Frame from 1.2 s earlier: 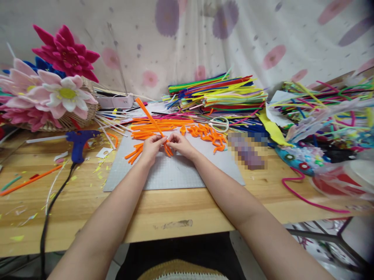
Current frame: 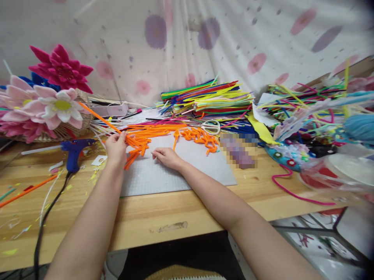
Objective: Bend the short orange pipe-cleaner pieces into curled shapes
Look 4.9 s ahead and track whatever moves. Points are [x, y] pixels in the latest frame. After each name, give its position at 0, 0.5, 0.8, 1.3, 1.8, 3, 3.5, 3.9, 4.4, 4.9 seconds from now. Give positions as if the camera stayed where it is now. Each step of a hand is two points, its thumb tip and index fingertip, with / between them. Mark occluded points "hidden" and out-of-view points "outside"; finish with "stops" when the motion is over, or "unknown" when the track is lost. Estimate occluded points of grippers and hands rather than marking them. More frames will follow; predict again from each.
orange pipe-cleaner bundle: [119, 133] [127, 141] [130, 143] [136, 144] [159, 149] [164, 152] [165, 153] [163, 153] [160, 149] [154, 149]
short orange pipe-cleaner piece: hidden hidden hidden [152, 145] [167, 150] [175, 144] [173, 144] [170, 147] [162, 154] hidden
left hand: [128, 129]/[127, 136] [135, 141]/[133, 145] [138, 143]/[136, 148] [143, 145]/[139, 149] [165, 151]/[162, 153] [168, 158]/[166, 145] [169, 158]/[166, 147] [167, 155]/[159, 144] [162, 146]/[160, 145] [157, 145]/[155, 145]
right hand: [152, 153]/[153, 160] [150, 150]/[153, 149] [145, 146]/[151, 138] [149, 145]/[153, 140] [164, 147]/[166, 142] [176, 136]/[181, 133] [175, 139]/[177, 136] [168, 143]/[170, 143] [162, 151]/[160, 153] [159, 155]/[157, 159]

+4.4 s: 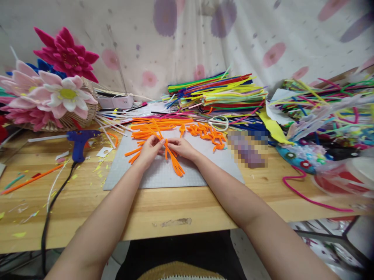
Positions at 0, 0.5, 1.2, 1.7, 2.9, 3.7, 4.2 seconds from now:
orange pipe-cleaner bundle: [165, 143] [159, 143] [161, 143] [155, 141] [141, 140] [157, 140] [161, 141]
left hand: [167, 140]/[165, 139] [162, 138]/[159, 139] [165, 140]/[160, 142] [156, 134]/[155, 137] [141, 129]/[139, 135] [161, 140]/[158, 140] [166, 141]/[162, 143]
right hand: [166, 145]/[164, 147] [164, 150]/[161, 153] [165, 147]/[165, 144] [163, 150]/[164, 147] [156, 158]/[161, 161] [164, 147]/[163, 144] [166, 146]/[165, 142]

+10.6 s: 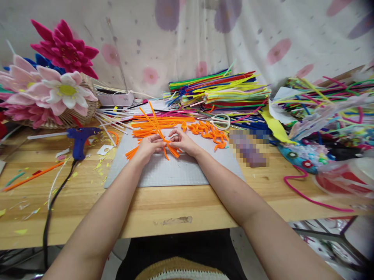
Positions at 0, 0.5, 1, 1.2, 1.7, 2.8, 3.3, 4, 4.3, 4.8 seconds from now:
right hand: [169, 145]/[171, 137] [169, 146]/[170, 138] [169, 148]/[170, 138] [169, 146]/[170, 138] [167, 146]/[169, 140] [166, 146]/[168, 138] [169, 143]/[168, 137] [169, 139]/[171, 139] stops

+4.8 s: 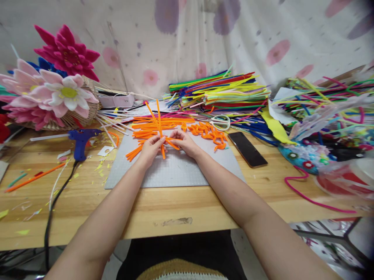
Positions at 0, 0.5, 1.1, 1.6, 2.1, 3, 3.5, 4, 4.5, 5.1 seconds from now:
right hand: [169, 141]/[172, 138] [167, 144]/[170, 139] [168, 143]/[171, 141] [169, 142]/[172, 140] [168, 145]/[171, 142] [166, 142]/[171, 145] [166, 142]/[172, 145] [167, 143]/[172, 145] [167, 142]/[172, 144] [166, 143]/[169, 146]

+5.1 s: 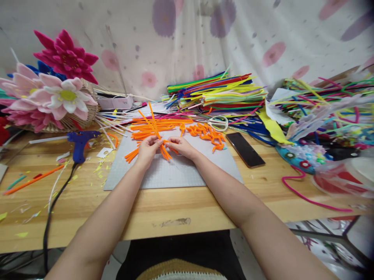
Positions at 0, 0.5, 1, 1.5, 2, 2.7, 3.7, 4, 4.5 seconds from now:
orange pipe-cleaner bundle: [160, 139] [169, 128] [168, 130] [169, 130] [171, 131] [172, 132] [185, 133] stops
left hand: [166, 141]/[162, 137] [173, 130]/[172, 129] [167, 125]/[173, 131] [168, 123]/[175, 128] [173, 127]/[177, 130] [171, 122]/[176, 127] [187, 137]/[186, 139] [184, 137]/[186, 138] [186, 135]/[186, 136]
right hand: [164, 144]/[168, 147] [167, 133]/[169, 142] [169, 132]/[171, 143] [170, 132]/[170, 144] [171, 131]/[171, 139] [172, 131]/[171, 141] [183, 129]/[188, 133] [184, 128]/[189, 131] [187, 126]/[190, 129]

